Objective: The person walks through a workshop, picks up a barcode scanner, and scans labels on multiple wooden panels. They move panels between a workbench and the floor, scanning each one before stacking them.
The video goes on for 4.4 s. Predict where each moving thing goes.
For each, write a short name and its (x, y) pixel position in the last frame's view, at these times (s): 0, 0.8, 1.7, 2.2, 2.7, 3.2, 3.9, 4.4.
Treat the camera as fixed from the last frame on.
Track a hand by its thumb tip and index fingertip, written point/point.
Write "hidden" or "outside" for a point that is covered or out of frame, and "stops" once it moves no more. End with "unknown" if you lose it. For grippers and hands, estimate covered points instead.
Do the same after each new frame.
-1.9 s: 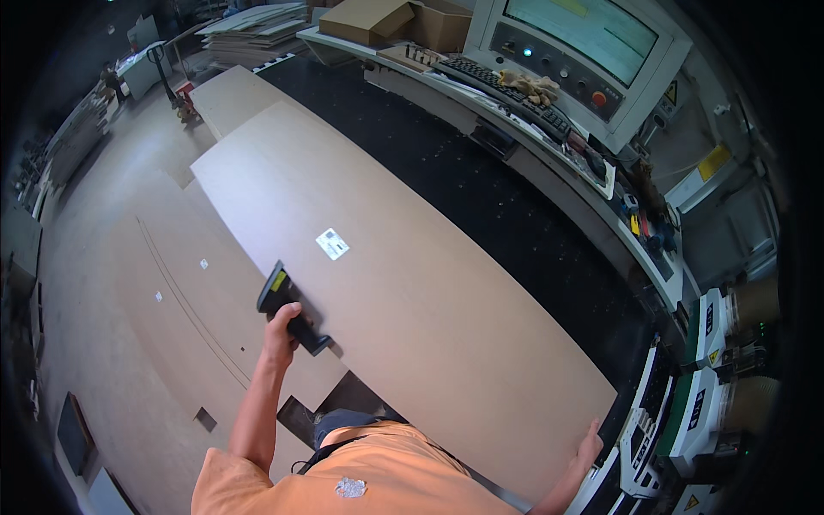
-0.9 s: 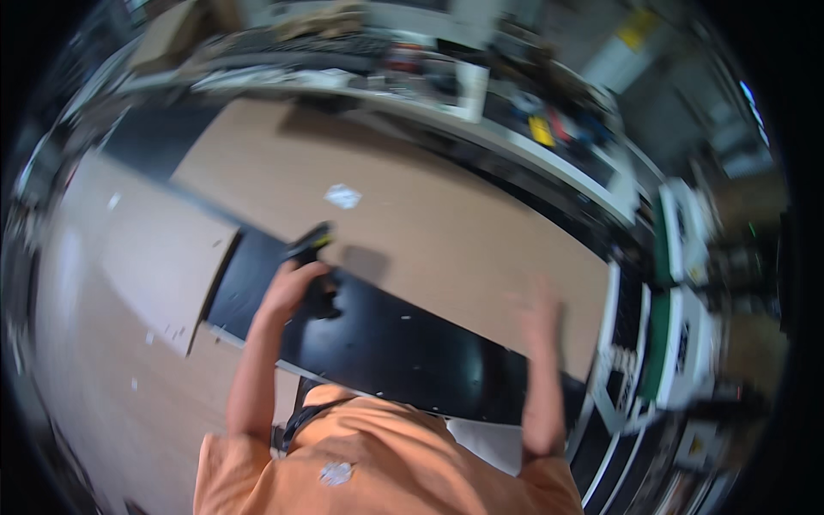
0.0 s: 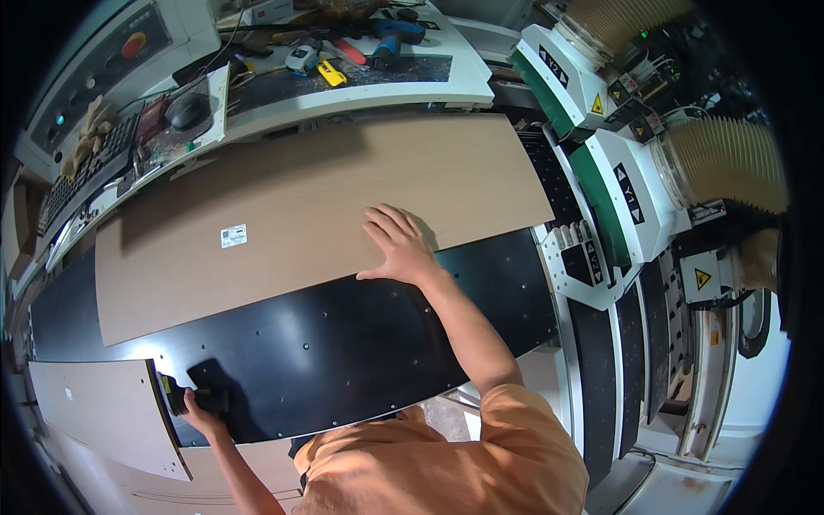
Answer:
black barcode scanner: (189, 398) (181, 502) outside outside outside outside outside outside
long wooden panel: (315, 212) (290, 226) (347, 222) (347, 222) (347, 222) hidden hidden hidden
long wooden panel with drilled holes: (97, 409) (110, 416) (186, 498) outside outside outside outside outside
left hand: (187, 391)/(192, 391) (175, 494)/(183, 495) outside outside outside outside outside outside
right hand: (363, 274)/(370, 227) (401, 259)/(402, 217) (317, 426)/(320, 406) (287, 501)/(297, 486) outside outside outside outside

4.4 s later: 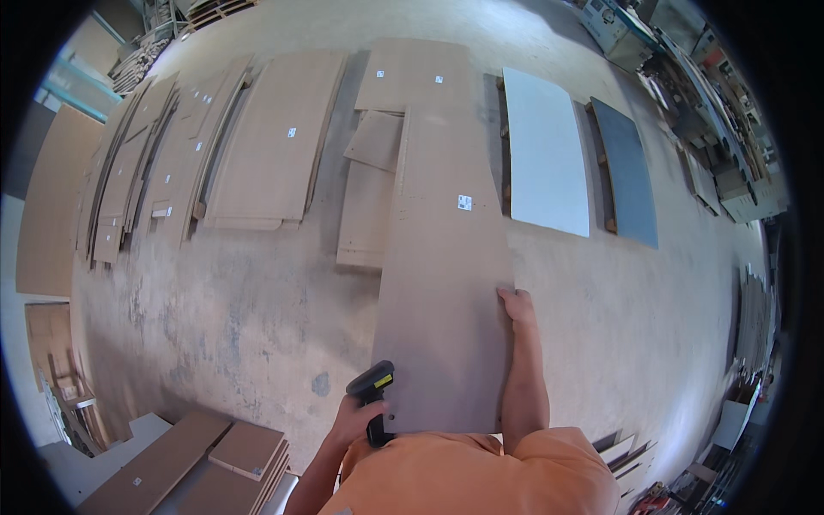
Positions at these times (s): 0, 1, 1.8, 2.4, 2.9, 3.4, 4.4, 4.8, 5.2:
black barcode scanner: (372, 393) (337, 219) (340, 233) (337, 228) (333, 253) (353, 279) outside outside outside
long wooden panel with drilled holes: (444, 251) (379, 146) (378, 158) (379, 162) (378, 149) stops
short wooden panel with drilled holes: (377, 139) (377, 139) (442, 177) (441, 201) (435, 201) (435, 201) hidden hidden hidden
left hand: (387, 405)/(383, 393) (340, 216)/(345, 222) (342, 230)/(347, 236) (338, 225)/(344, 232) (341, 255)/(338, 259) (364, 290)/(372, 295) outside outside outside
right hand: (500, 290)/(506, 294) (414, 208)/(414, 218) (471, 156)/(476, 164) (476, 220)/(481, 222) (468, 260)/(476, 259) (438, 405)/(442, 406) outside outside outside

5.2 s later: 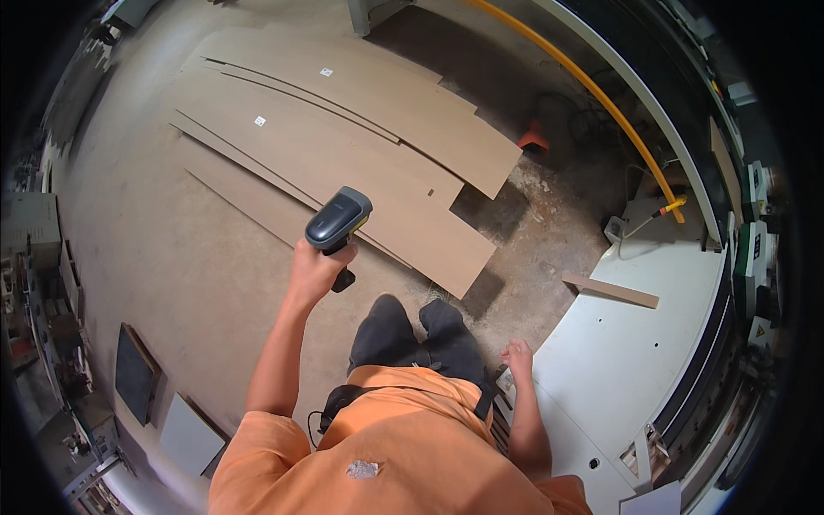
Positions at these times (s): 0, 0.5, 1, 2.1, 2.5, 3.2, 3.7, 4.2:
black barcode scanner: (337, 229) (283, 123) (309, 83) (265, 135) (246, 132) (345, 195) (399, 226) (437, 427)
left hand: (349, 247)/(343, 242) (284, 134)/(276, 136) (305, 91)/(301, 90) (263, 143)/(260, 140) (242, 141)/(240, 137) (339, 202)/(336, 202) (391, 235)/(389, 230) (422, 422)/(431, 414)
right hand: (510, 349)/(508, 345) (487, 324)/(487, 323) (447, 378)/(455, 382) (459, 333)/(458, 337) (468, 314)/(467, 321) (432, 323)/(439, 324) (391, 383)/(398, 385) (336, 406)/(333, 402)

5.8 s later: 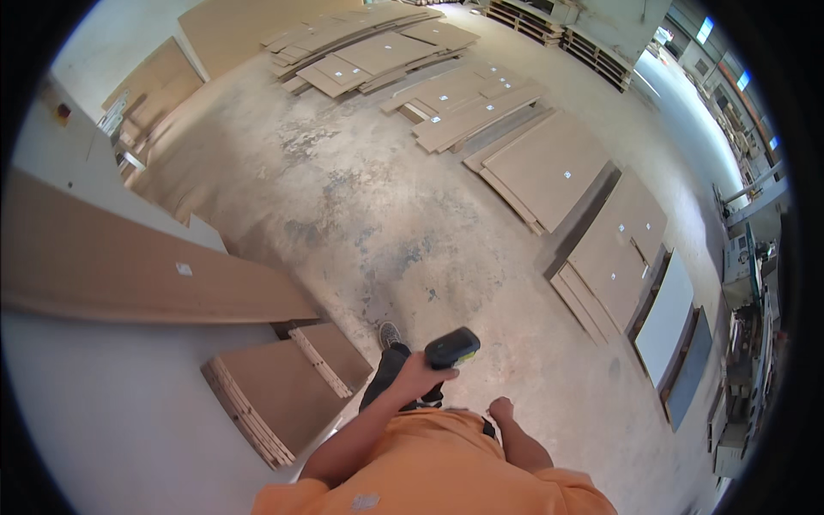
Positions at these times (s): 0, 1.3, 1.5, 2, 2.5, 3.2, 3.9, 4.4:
black barcode scanner: (449, 353) (309, 69) (306, 53) (307, 50) (334, 61) (347, 58) (390, 30) (332, 60)
wide wooden panel: (384, 51) (384, 51) (384, 51) (384, 51) (382, 52) (391, 44) (415, 34) (416, 32)
left hand: (454, 376)/(444, 370) (315, 67)/(313, 74) (312, 51)/(309, 58) (312, 48)/(310, 53) (337, 60)/(334, 63) (347, 57)/(346, 59) (393, 30)/(390, 32) (336, 60)/(333, 62)
right hand: (490, 405)/(491, 409) (399, 105)/(400, 110) (398, 113)/(397, 118) (382, 67)/(382, 71) (382, 81)/(386, 90) (410, 66)/(402, 71) (443, 53)/(442, 60) (390, 73)/(394, 76)

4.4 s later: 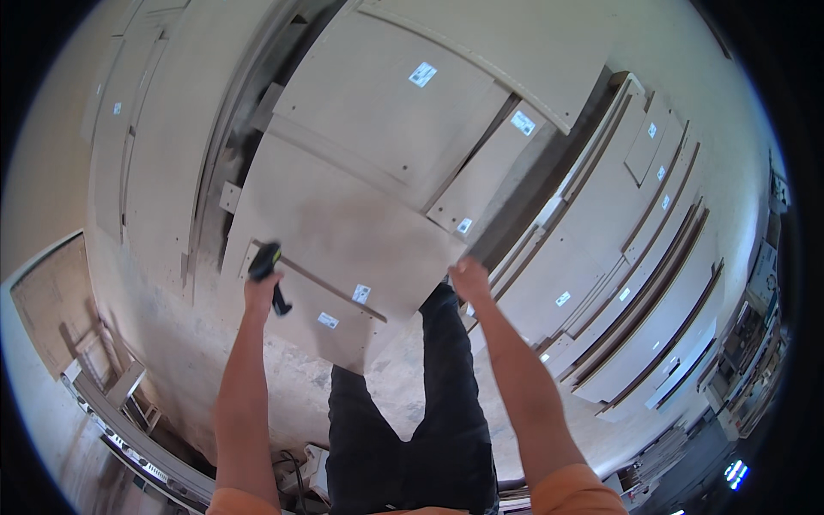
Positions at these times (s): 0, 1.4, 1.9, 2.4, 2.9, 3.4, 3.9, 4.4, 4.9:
black barcode scanner: (268, 272) (222, 439) (223, 489) (256, 319) (317, 415) (430, 493) outside outside outside
square wooden panel: (341, 238) (283, 378) (269, 406) (348, 230) (379, 202) (379, 202) (379, 202) hidden hidden
narrow wooden panel: (315, 314) (314, 283) (312, 290) (312, 290) (312, 290) (312, 290) hidden hidden hidden
left hand: (281, 274)/(277, 278) (236, 441)/(226, 432) (238, 488)/(229, 481) (271, 327)/(268, 325) (320, 432)/(310, 420) (421, 503)/(417, 487) outside outside outside
right hand: (451, 264)/(461, 264) (379, 421)/(383, 424) (388, 448)/(391, 453) (439, 312)/(452, 317) (387, 421)/(401, 416) (417, 477)/(419, 471) (429, 496)/(428, 491) (429, 497)/(427, 493) (480, 497)/(477, 496)

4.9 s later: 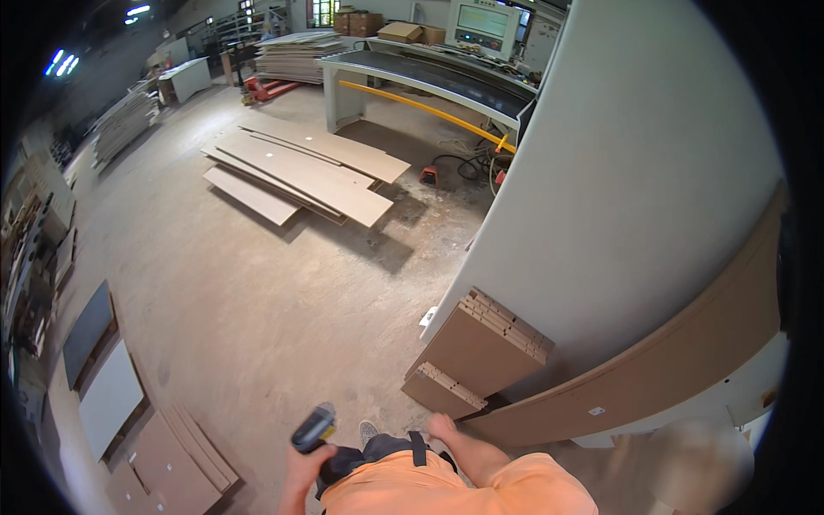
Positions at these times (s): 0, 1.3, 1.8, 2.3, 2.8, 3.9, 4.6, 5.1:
black barcode scanner: (314, 431) (402, 138) (411, 99) (476, 96) (478, 87) (481, 118) (482, 117) (487, 119)
yellow air blow gun: (503, 143) (503, 143) (504, 146) (535, 102) (575, 126) (575, 132) (578, 138) (581, 145)
left hand: (333, 449)/(326, 437) (406, 142)/(405, 142) (416, 101)/(413, 103) (477, 98)/(477, 98) (481, 90)/(482, 92) (477, 114)/(475, 116) stops
right hand: (427, 431)/(431, 431) (443, 230)/(444, 237) (493, 167)/(500, 172) (525, 132)/(533, 133) (571, 147)/(579, 150) (575, 153)/(580, 156) (577, 159)/(582, 162) (581, 162)/(589, 168)

